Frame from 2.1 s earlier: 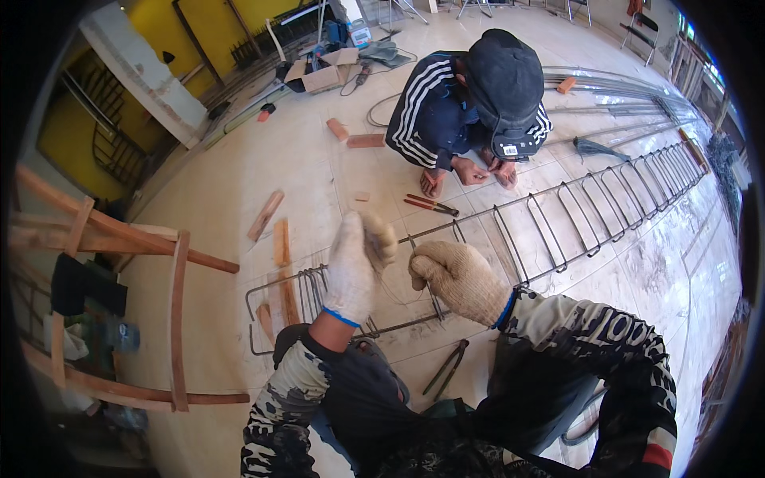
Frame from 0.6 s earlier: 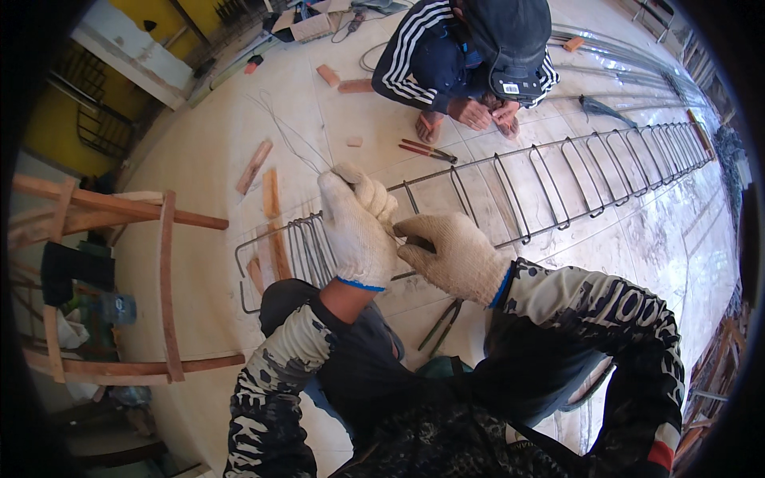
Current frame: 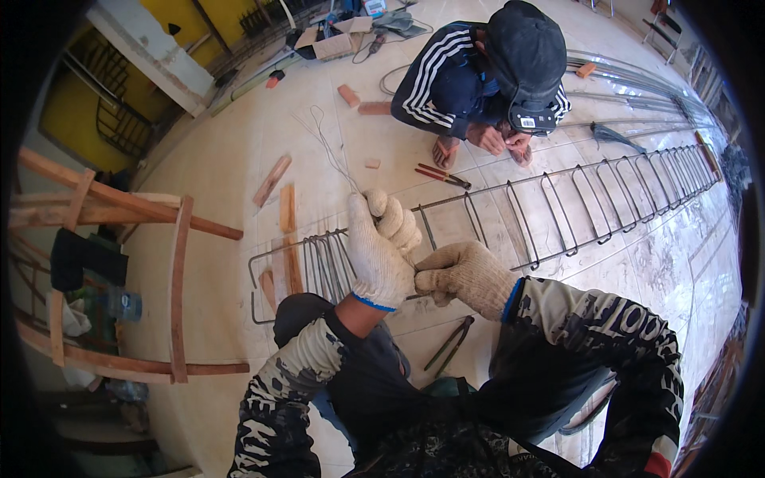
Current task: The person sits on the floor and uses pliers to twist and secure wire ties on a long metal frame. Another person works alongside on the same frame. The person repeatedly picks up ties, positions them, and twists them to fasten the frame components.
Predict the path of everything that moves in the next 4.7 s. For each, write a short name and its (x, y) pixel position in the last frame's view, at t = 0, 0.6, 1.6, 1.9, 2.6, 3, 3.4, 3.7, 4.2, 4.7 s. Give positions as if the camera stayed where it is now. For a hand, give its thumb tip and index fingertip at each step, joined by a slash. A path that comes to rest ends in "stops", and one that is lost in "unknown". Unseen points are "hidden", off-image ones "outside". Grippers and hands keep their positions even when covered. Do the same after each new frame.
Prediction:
thin tie wire: (338, 161) (452, 242) (447, 226) (461, 240) (436, 339) (434, 350) (428, 358) (431, 359) (457, 314) (431, 312)
rectangular steel stirrup: (344, 251) (344, 251) (344, 251) (344, 251) (362, 261) (370, 266) (370, 266) (370, 266) (356, 258) (362, 260)
left hand: (354, 188)/(378, 215) (434, 248)/(437, 268) (388, 235)/(393, 216) (422, 248)/(424, 239) (371, 265)/(352, 266) (352, 272)/(350, 282) (351, 270)/(351, 277) (355, 271)/(356, 279) (372, 277)/(362, 281) (383, 282)/(361, 288)
right hand: (420, 280)/(418, 277) (474, 243)/(470, 226) (479, 236)/(481, 237) (495, 243)/(498, 244) (485, 356)/(487, 354) (476, 365)/(479, 362) (462, 369)/(467, 368) (463, 369)/(468, 368) (480, 331)/(483, 330) (448, 332)/(451, 331)

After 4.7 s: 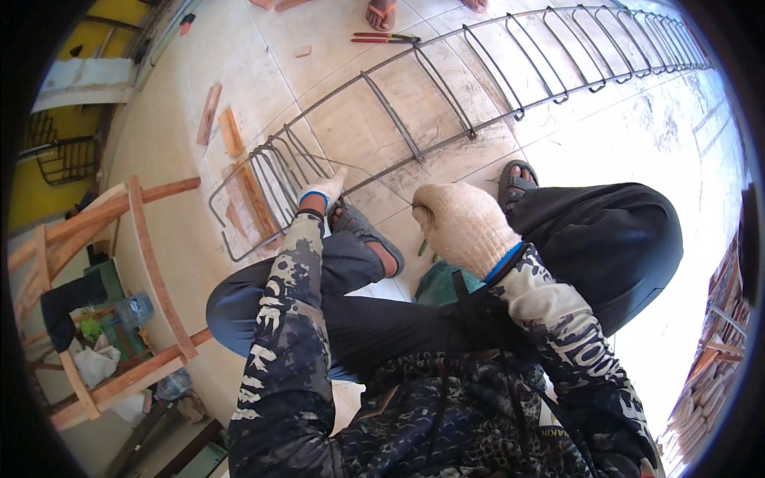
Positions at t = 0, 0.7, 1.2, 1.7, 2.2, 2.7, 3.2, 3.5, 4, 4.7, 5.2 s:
thin tie wire: (392, 191) (371, 200) (357, 210) (333, 200) (329, 198) (334, 195) (346, 196) (344, 170) (357, 178) (368, 175) (379, 172)
rectangular steel stirrup: (311, 155) (314, 157) (310, 157) (316, 157) (318, 156) (321, 155) (315, 162) (315, 159) (317, 159) (329, 135) (333, 138)
left hand: (344, 171)/(326, 185) (342, 179)/(326, 194) (326, 169)/(320, 190) (317, 174)/(317, 196) (323, 180)/(314, 205) (330, 179)/(315, 206) (317, 184)/(312, 208) (319, 182)/(316, 206) (324, 183)/(312, 202) (334, 151)/(334, 148) (337, 147)/(339, 143)
right hand: (420, 212)/(425, 210) (389, 215)/(391, 214) (369, 217)/(370, 214) (342, 211)/(342, 203) (341, 209)/(343, 207) (343, 209)/(345, 208) (352, 207)/(353, 211) (332, 221)/(333, 218) (347, 203)/(350, 210) (359, 201)/(360, 213) (382, 196)/(382, 207)

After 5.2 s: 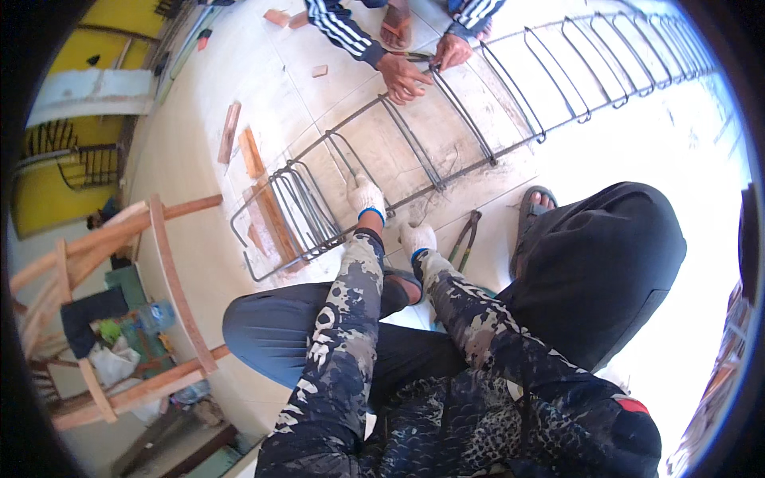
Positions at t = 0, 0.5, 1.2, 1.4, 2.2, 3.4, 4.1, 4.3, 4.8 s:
thin tie wire: (399, 197) (405, 222) (428, 196) (421, 199) (456, 193) (415, 199) (433, 193) (431, 194) (416, 196)
rectangular steel stirrup: (350, 164) (352, 180) (339, 160) (329, 171) (344, 174) (325, 167) (337, 152) stops
left hand: (355, 172)/(357, 168) (329, 195)/(327, 194) (355, 173)/(331, 176) (352, 181)/(328, 182) (406, 141)/(403, 140) (340, 180)/(316, 172) (355, 171)/(338, 161) (358, 169)/(340, 169) (351, 154)/(357, 166)
right hand: (403, 223)/(404, 233) (414, 247)/(419, 248) (450, 202)/(433, 206) (442, 206)/(427, 212) (449, 205)/(435, 211) (406, 212)/(397, 222) (424, 207)/(416, 214) (420, 207)/(412, 217) (418, 209)/(411, 218)

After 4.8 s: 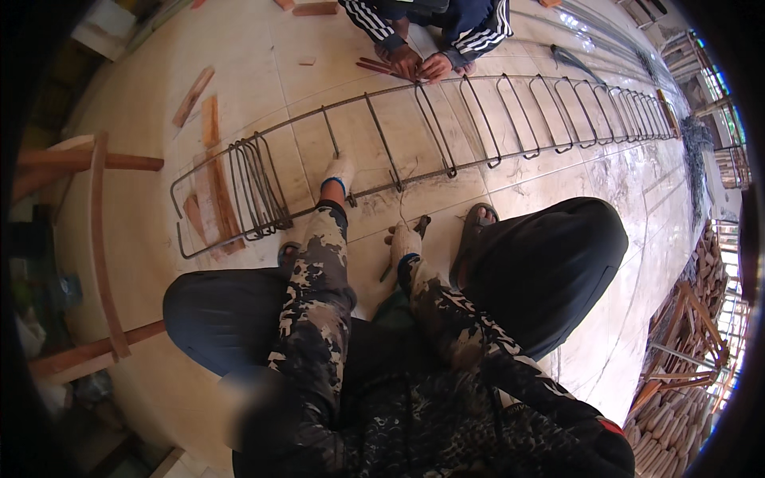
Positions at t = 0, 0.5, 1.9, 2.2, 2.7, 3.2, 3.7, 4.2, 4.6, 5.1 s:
thin tie wire: (400, 206) (384, 199) (363, 225) (361, 224) (356, 248) (347, 228) (372, 213) (346, 186) (286, 121) (277, 122)
rectangular steel stirrup: (335, 143) (307, 142) (327, 153) (332, 159) stops
left hand: (343, 148)/(341, 163) (310, 150)/(308, 155) (329, 158)/(331, 166) (318, 169)/(312, 167) (348, 229)/(345, 237) (346, 216)/(313, 206) (348, 213)/(325, 201) (345, 209)/(328, 200) (347, 210)/(330, 205) (348, 209)/(332, 205)
right hand: (401, 219)/(389, 226) (377, 216)/(369, 223) (385, 256)/(386, 257) (379, 263)/(380, 264) (370, 268)/(373, 275) (358, 246)/(360, 250) (378, 231)/(376, 235) (354, 192)/(356, 189) (299, 123)/(303, 121) (302, 117)/(300, 117)

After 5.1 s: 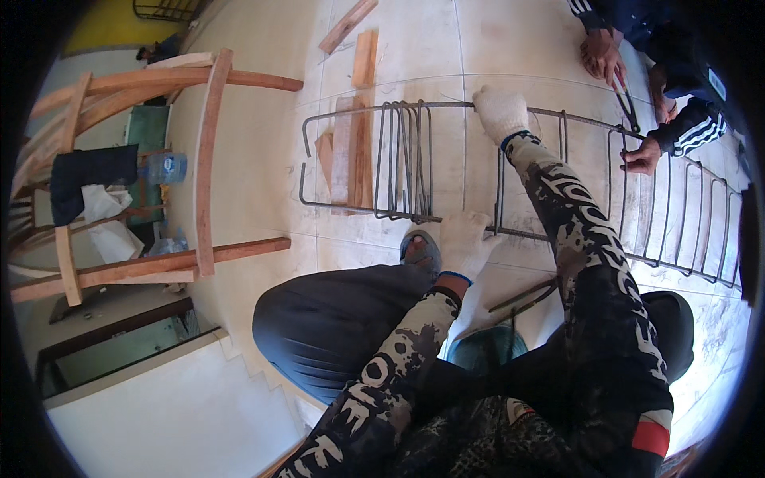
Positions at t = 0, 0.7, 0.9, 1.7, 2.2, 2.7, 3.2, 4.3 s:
thin tie wire: (457, 99) (471, 80) (560, 131) (542, 264) (527, 263) (521, 259) (505, 255) (488, 230)
rectangular steel stirrup: (500, 185) (500, 185) (500, 185) (518, 162) (512, 150) (503, 148) (503, 165) (503, 165)
left hand: (500, 238)/(486, 224) (500, 236)/(487, 223) (499, 231)/(488, 216) (505, 155)/(514, 162) (504, 155)/(510, 161) (502, 156)/(509, 160) (492, 150)/(493, 156) (486, 194)/(479, 186)
right hand: (488, 106)/(485, 104) (484, 98)/(499, 97) (554, 145)/(559, 154) (533, 284)/(530, 285) (519, 281)/(519, 289) (515, 281)/(513, 288) (508, 277)/(504, 273) (490, 243)/(491, 239)

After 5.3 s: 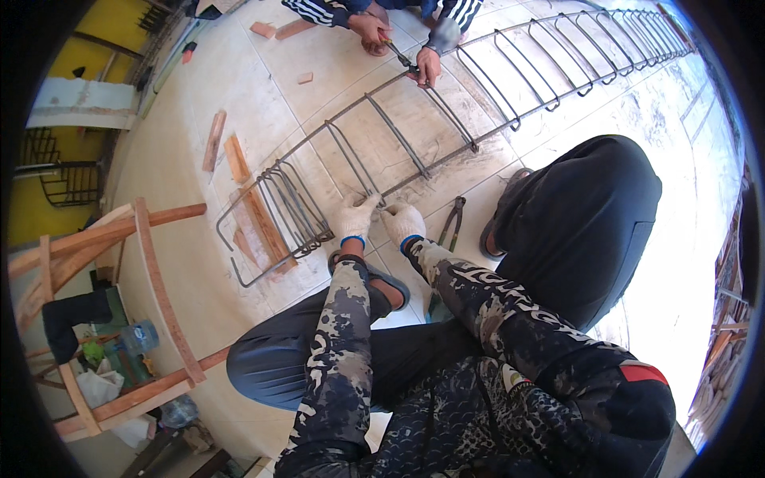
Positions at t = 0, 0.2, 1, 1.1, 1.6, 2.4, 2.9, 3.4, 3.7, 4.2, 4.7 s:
left hand: (376, 194)/(367, 199) (376, 193)/(365, 201) (374, 194)/(364, 202) (375, 194)/(363, 201) (373, 195)/(365, 199) (372, 204)/(368, 198) (376, 211)/(366, 203) stops
right hand: (382, 213)/(385, 212) (380, 214)/(383, 213) (383, 214)/(386, 213) (384, 214)/(387, 213) (376, 215)/(380, 216) (375, 183)/(378, 184) stops

